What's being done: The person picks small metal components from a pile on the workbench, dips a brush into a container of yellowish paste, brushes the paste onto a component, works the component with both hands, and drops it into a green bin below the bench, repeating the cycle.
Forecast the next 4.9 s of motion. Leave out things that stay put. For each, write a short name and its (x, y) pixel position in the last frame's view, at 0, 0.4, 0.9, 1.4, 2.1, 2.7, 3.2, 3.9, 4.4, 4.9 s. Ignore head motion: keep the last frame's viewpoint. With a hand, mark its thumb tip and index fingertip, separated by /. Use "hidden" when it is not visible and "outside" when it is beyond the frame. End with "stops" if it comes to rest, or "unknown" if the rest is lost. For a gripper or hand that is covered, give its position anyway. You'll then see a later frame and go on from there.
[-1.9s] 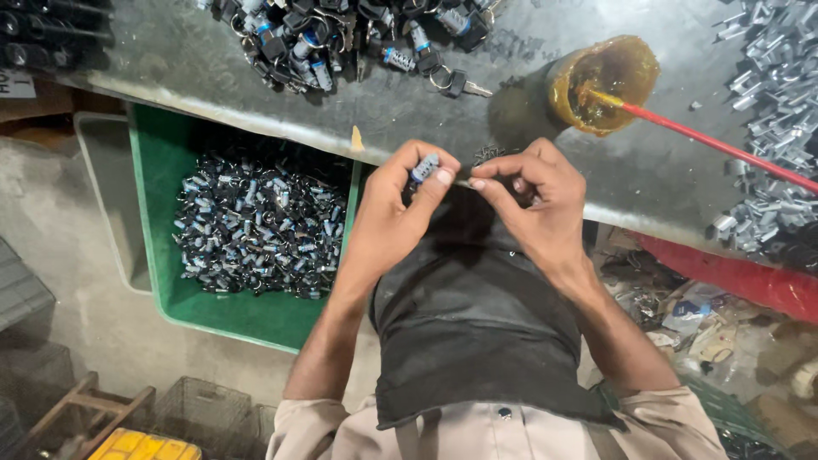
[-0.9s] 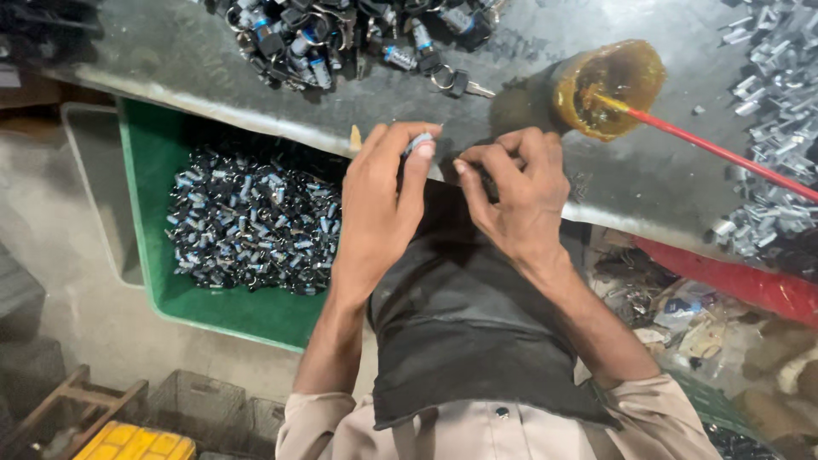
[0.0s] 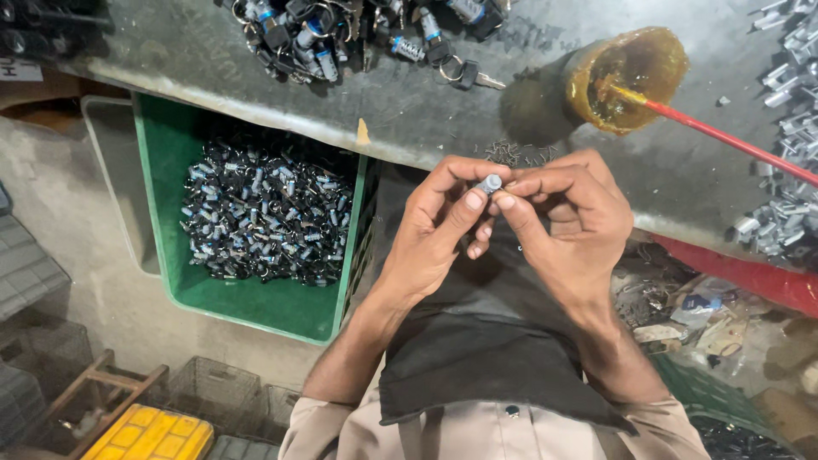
red-handled brush: (711, 134) (711, 134) (763, 163) (737, 148) stops
grey lock cylinder with keys: (488, 187) (519, 186) (574, 117) (438, 227) hidden hidden hidden hidden hidden hidden
grey lock cylinder with keys: (406, 49) (406, 49) (406, 49) (406, 49) (406, 49) (406, 49) (406, 49) (411, 145) (496, 190) (504, 197)
left hand: (479, 194)/(498, 177) (498, 201)/(514, 176) (540, 131)/(561, 122) (436, 234)/(440, 220) (439, 137)/(439, 114) (474, 194)/(472, 202) (415, 116)/(411, 82) (400, 156)/(423, 150) (482, 194)/(506, 186) (484, 196)/(515, 190)
right hand: (508, 196)/(521, 190) (609, 210)/(638, 165) (794, 168)/(781, 165) (557, 208)/(556, 183) (473, 193)/(477, 159) (488, 209)/(496, 197) (546, 203)/(556, 211) (516, 209)/(526, 202) (506, 203)/(524, 198) (514, 210)/(528, 201)

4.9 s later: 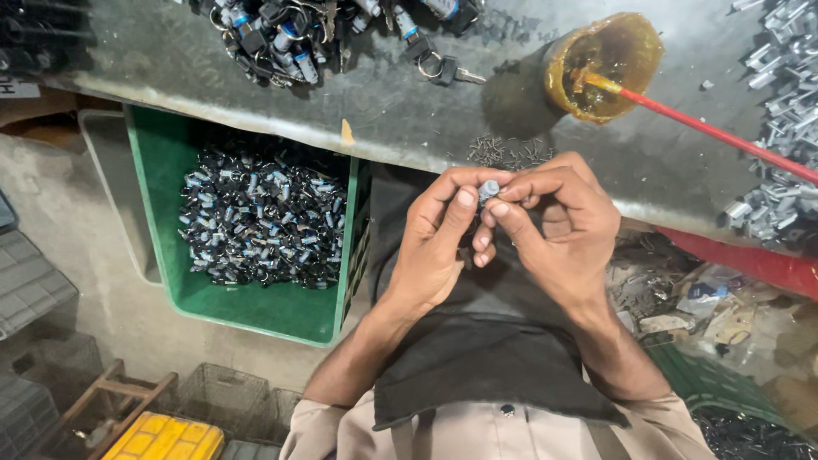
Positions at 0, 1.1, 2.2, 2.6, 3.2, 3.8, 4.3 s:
red-handled brush: (700, 125) (724, 133) (691, 142) (691, 142) (691, 142) (691, 142) (746, 140)
grey lock cylinder with keys: (488, 192) (547, 110) hidden hidden hidden hidden hidden
grey lock cylinder with keys: (405, 24) (405, 24) (388, 34) (382, 37) (484, 167) (495, 213) (544, 103)
left hand: (469, 191)/(500, 184) (521, 122)/(540, 112) (429, 25)/(387, 32) (386, 40)/(386, 25) (481, 182)/(496, 157) (484, 210)/(508, 198) (518, 116)/(535, 107)
right hand: (501, 204)/(514, 194) (754, 142)/(741, 138) (446, 180)/(444, 135) (466, 164)/(473, 156) (511, 180)/(524, 176) (513, 221)/(556, 183) (761, 138)/(754, 135)

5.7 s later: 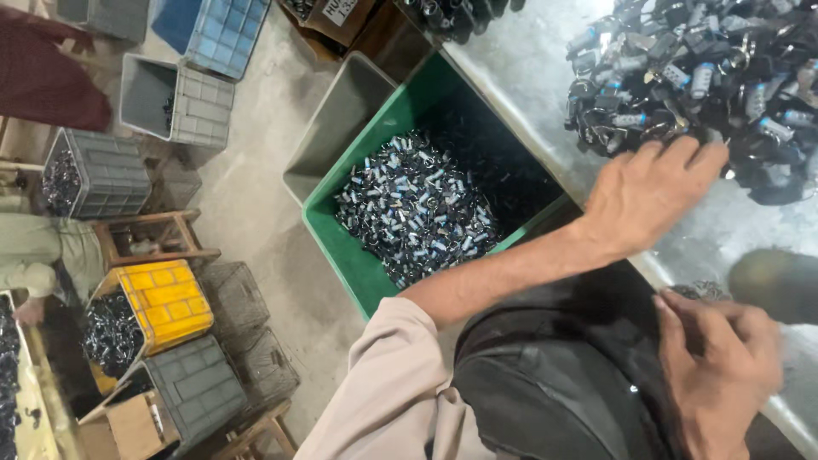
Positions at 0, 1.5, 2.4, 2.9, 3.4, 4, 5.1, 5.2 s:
grey lock cylinder with keys: hidden (689, 351) (814, 332) hidden hidden hidden hidden hidden
left hand: (703, 160)/(726, 132) (684, 344)/(705, 346) (770, 316)/(792, 327) (561, 297)/(564, 296) unknown
right hand: (667, 310)/(675, 309) (691, 366)/(716, 375) outside (698, 375)/(725, 351) (665, 321)/(695, 293) (679, 341)/(695, 335) (681, 334)/(699, 334) (689, 330)/(708, 331)

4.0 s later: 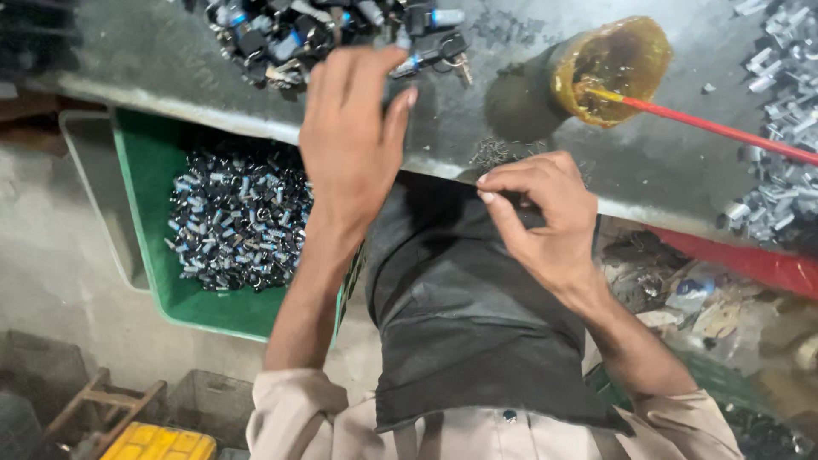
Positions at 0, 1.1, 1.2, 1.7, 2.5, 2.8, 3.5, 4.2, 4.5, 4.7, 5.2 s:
red-handled brush: (700, 124) (700, 124) (700, 124) (700, 124) (700, 124) (700, 124) (724, 145) (741, 124) stops
grey lock cylinder with keys: (409, 64) (409, 64) (409, 64) (420, 71) (486, 186) (495, 195) (527, 152) (550, 132) hidden hidden hidden
grey lock cylinder with keys: (445, 18) (445, 18) (445, 18) (445, 18) (445, 18) (445, 18) (445, 18) (445, 18) (445, 18) (445, 18) (440, 73)
left hand: (413, 99)/(401, 65) (468, 178)/(463, 177) (470, 168)/(461, 165) (410, 90)/(398, 65) (477, 198)/(496, 177) (488, 205)/(503, 185) (505, 168)/(515, 152) (508, 147)/(536, 141) (354, 239)/(352, 223) (361, 160)/(353, 136) (426, 60)/(426, 39)
right hand: (488, 195)/(490, 185) (486, 187)/(496, 178) (489, 179)/(500, 171) (517, 196)/(531, 195) (511, 207)/(526, 199) (507, 207)/(523, 202) (691, 159)/(738, 132) (693, 143)/(682, 138) (501, 208)/(501, 167) (462, 186)/(457, 144) (460, 179)/(460, 164)

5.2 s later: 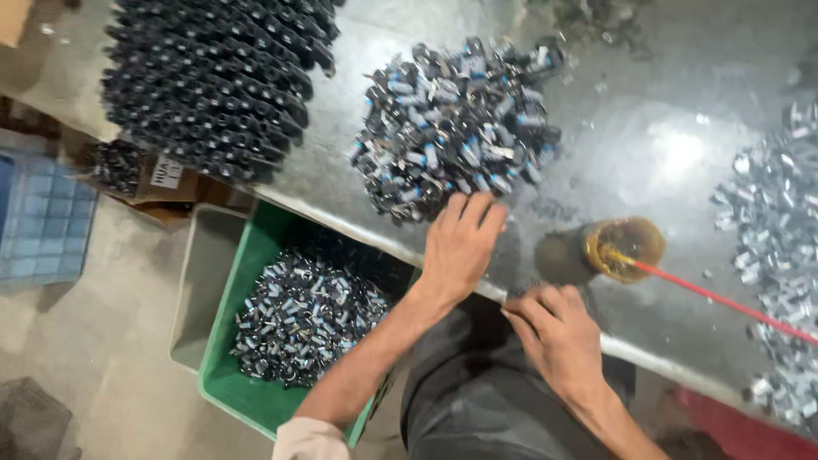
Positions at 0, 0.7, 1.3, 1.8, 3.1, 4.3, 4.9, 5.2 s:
grey lock cylinder with keys: (507, 236) (497, 285) (543, 317) (545, 333) (495, 326) hidden hidden hidden
grey lock cylinder with keys: hidden (479, 219) (479, 219) (479, 219) (479, 219) (459, 198) (546, 297) (541, 322)
left hand: (495, 225)/(498, 213) (492, 284)/(503, 284) (533, 328)/(542, 313) (531, 339)/(545, 328) (483, 328)/(504, 309) (449, 191)/(473, 194) (531, 307)/(545, 288) (532, 333)/(543, 319)
right hand: (509, 315)/(510, 302) (552, 315)/(559, 317) (552, 331)/(567, 328) (550, 349)/(571, 336) (630, 355)/(631, 331) (541, 311)/(550, 314) (578, 321)/(590, 320) (554, 335)/(569, 332)

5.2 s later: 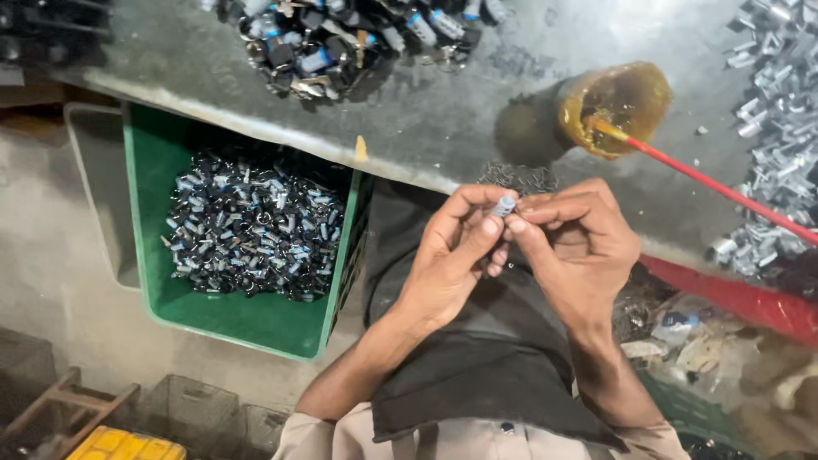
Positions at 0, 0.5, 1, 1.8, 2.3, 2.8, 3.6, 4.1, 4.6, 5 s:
red-handled brush: (706, 181) (706, 181) (732, 187) (690, 148) stops
grey lock cylinder with keys: (504, 207) (506, 215) (551, 164) (456, 223) hidden hidden hidden hidden hidden hidden
left hand: (494, 221)/(506, 202) (494, 227)/(512, 207) (526, 176)/(540, 162) (443, 231)/(466, 217) (420, 136)/(419, 112) (446, 46)/(476, 21) (479, 215)/(478, 215) (465, 180)/(459, 180) unknown
right hand: (518, 220)/(536, 214) (516, 229)/(538, 220) (715, 189)/(758, 176) (617, 213)/(621, 188) (489, 203)/(492, 172) (458, 210)/(455, 163) (493, 223)/(504, 211) (482, 198)/(487, 188) (518, 214)/(529, 218) (518, 222)/(531, 219)

